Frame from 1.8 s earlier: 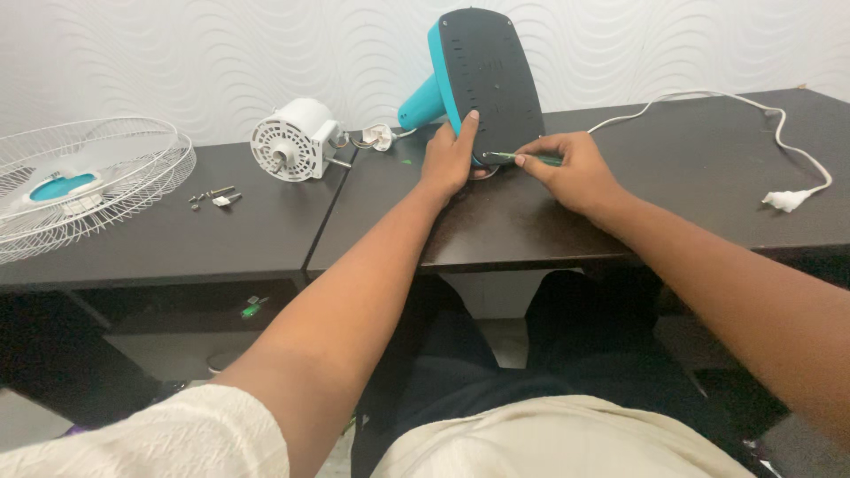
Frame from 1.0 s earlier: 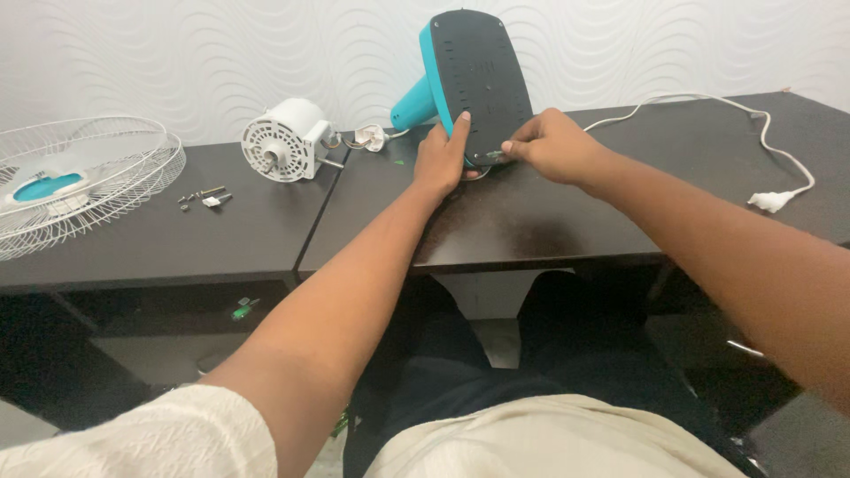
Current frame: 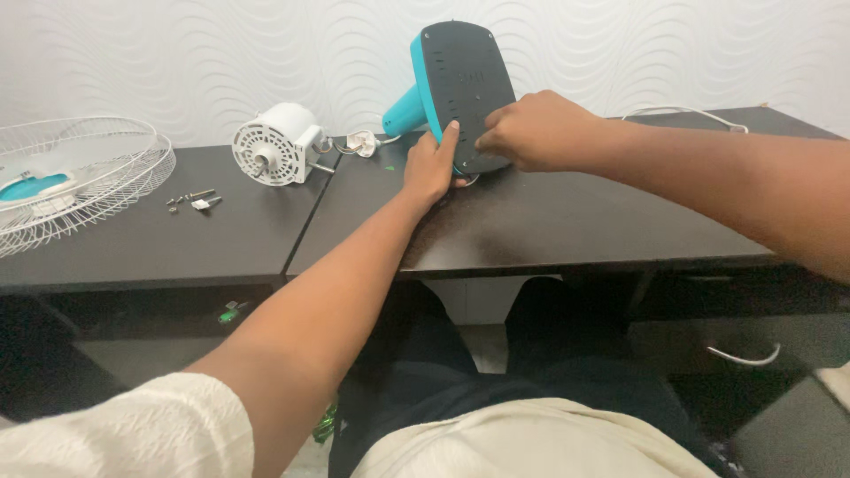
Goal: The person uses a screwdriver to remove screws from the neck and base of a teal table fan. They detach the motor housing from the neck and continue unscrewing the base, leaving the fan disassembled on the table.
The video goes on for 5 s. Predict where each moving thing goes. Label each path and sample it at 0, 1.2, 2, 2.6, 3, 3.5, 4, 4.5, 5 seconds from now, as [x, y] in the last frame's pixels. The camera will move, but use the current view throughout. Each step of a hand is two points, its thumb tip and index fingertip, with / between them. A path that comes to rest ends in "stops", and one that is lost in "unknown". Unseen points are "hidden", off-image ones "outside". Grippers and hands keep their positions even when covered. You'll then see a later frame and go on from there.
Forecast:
green-handled screwdriver: [483, 149] [488, 165] [487, 160] [485, 159] [491, 153] [489, 159] stops
right hand: [502, 153]/[486, 151] [492, 170]/[479, 162] [494, 166]/[479, 160] [491, 161]/[487, 156] [485, 159]/[497, 158] [494, 166]/[486, 158] [493, 165]/[488, 159] [490, 165]/[494, 163] [503, 170]/[484, 161]

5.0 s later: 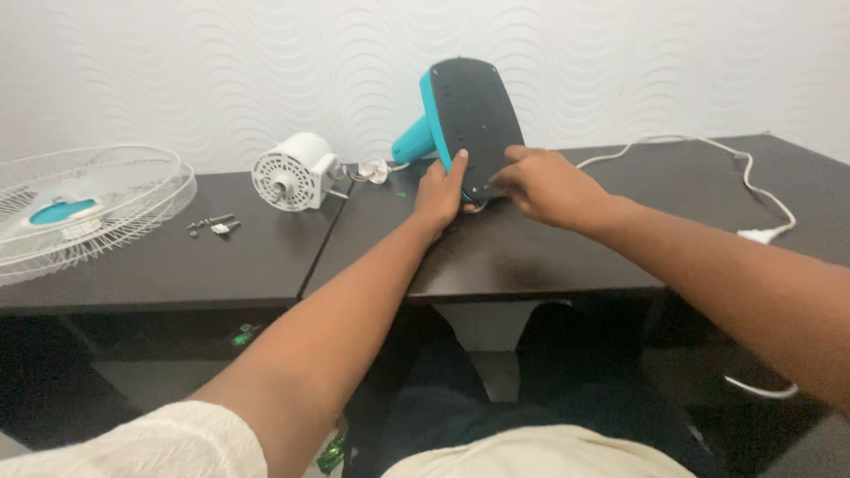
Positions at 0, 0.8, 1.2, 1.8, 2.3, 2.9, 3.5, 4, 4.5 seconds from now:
green-handled screwdriver: [498, 185] [498, 186] [503, 186] [523, 187] [517, 191] stops
left hand: [463, 152]/[469, 165] [463, 152]/[470, 165] [463, 152]/[469, 166] [464, 150]/[470, 164] [464, 150]/[469, 165] [461, 150]/[449, 161] [463, 154]/[447, 165] [464, 151]/[453, 159] [462, 150]/[453, 160]
right hand: [510, 193]/[492, 185] [508, 191]/[490, 187] [502, 183]/[506, 183] [517, 190]/[514, 184] [509, 198]/[505, 186] [520, 181]/[513, 187] [520, 184]/[515, 181] [520, 188]/[515, 186] [517, 195]/[507, 185]

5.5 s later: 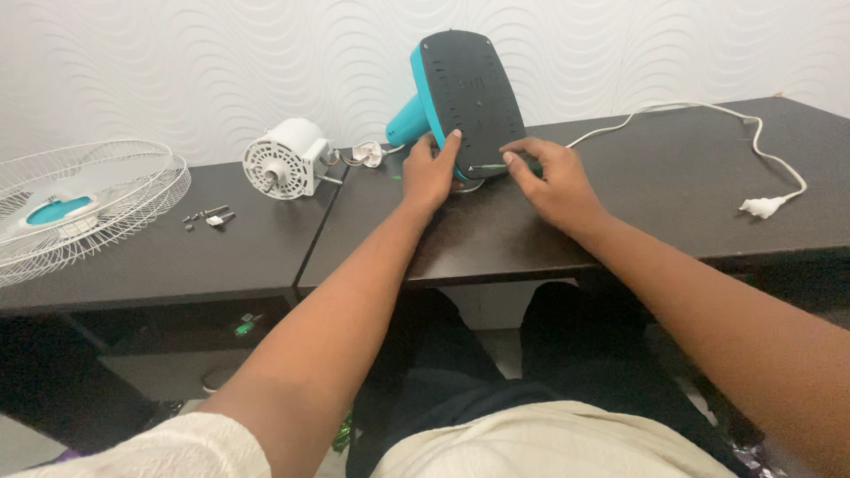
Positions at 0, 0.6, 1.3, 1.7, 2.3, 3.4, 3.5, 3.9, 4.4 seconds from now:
green-handled screwdriver: [507, 166] [505, 161] [497, 156] stops
left hand: [458, 131]/[448, 140] [456, 131]/[447, 136] [472, 182]/[465, 141] stops
right hand: [505, 162]/[504, 155] [505, 160]/[506, 156] [496, 147]/[503, 148] [493, 153]/[497, 146] [494, 148]/[500, 145] [501, 150]/[503, 149] [501, 154]/[500, 149] stops

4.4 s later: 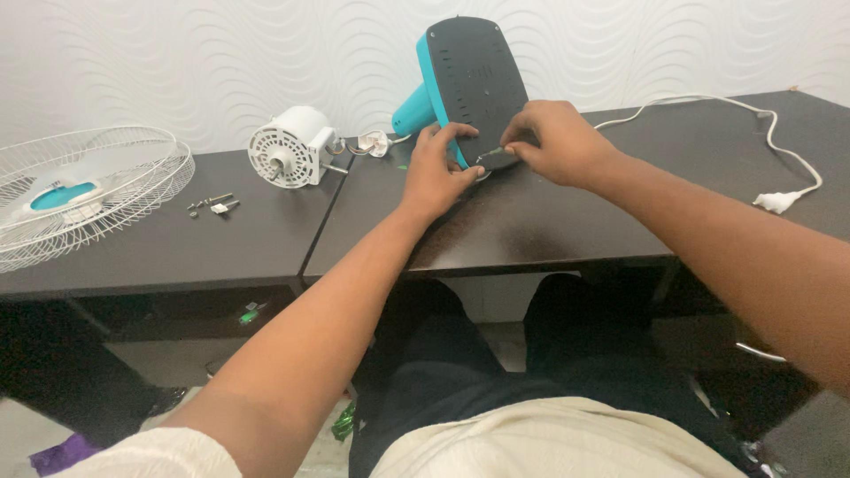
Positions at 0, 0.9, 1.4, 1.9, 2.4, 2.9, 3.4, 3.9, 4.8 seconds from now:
green-handled screwdriver: [505, 149] [536, 156] [522, 151] [422, 197] [424, 188] [424, 189] [491, 128] [569, 134] [558, 148]
small silver screw: [479, 159] [485, 156] [332, 151] hidden hidden hidden [218, 224] stops
left hand: [477, 173]/[471, 134] [482, 167]/[479, 160] [331, 158]/[324, 153] [201, 218]/[208, 209] [200, 231]/[206, 219] [190, 231]/[196, 216] [361, 124]/[350, 116] [493, 135]/[470, 122] [468, 131]/[460, 129]
right hand: [508, 151]/[508, 143] [541, 153]/[528, 155] [526, 148]/[510, 147] [421, 191]/[409, 192] [425, 183]/[412, 188] [424, 184]/[411, 187] [468, 138]/[470, 147] [580, 132]/[564, 139] [564, 143]/[557, 143]

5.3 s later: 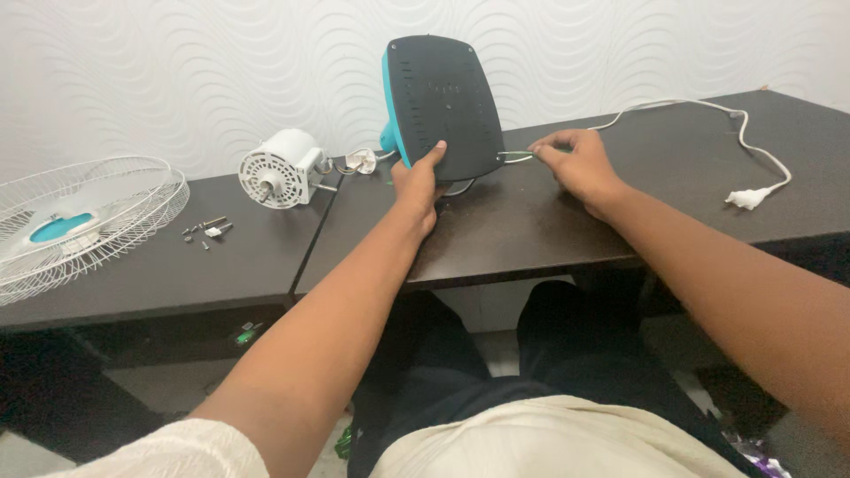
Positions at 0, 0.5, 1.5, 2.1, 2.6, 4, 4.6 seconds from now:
green-handled screwdriver: [534, 153] [537, 162] [525, 161] [517, 161] [516, 159] [524, 162] [530, 165]
right hand: [537, 153]/[531, 154] [535, 163]/[539, 162] [523, 158]/[529, 164] [527, 163]/[518, 156] [515, 154]/[524, 164] [523, 160]/[529, 161] [519, 172]/[533, 164]

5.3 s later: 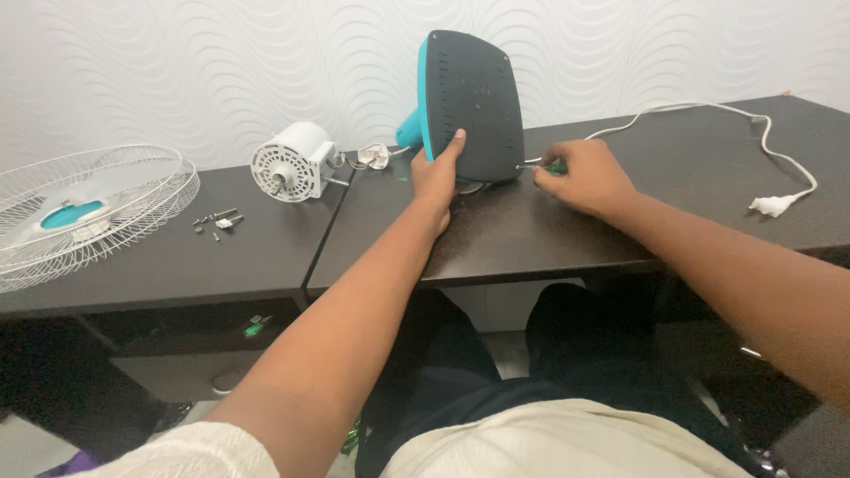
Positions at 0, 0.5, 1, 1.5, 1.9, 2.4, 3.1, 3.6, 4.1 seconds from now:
green-handled screwdriver: [546, 167] [548, 168] [549, 165] [551, 167] [550, 169] [550, 170] [549, 169] [549, 174] [560, 151]
right hand: [542, 172]/[549, 163] [556, 165]/[554, 162] [547, 166]/[554, 163] [551, 177]/[549, 165] [546, 168]/[555, 165] [543, 167]/[551, 164] [545, 163]/[555, 164] [545, 180]/[544, 170] [560, 157]/[562, 147]

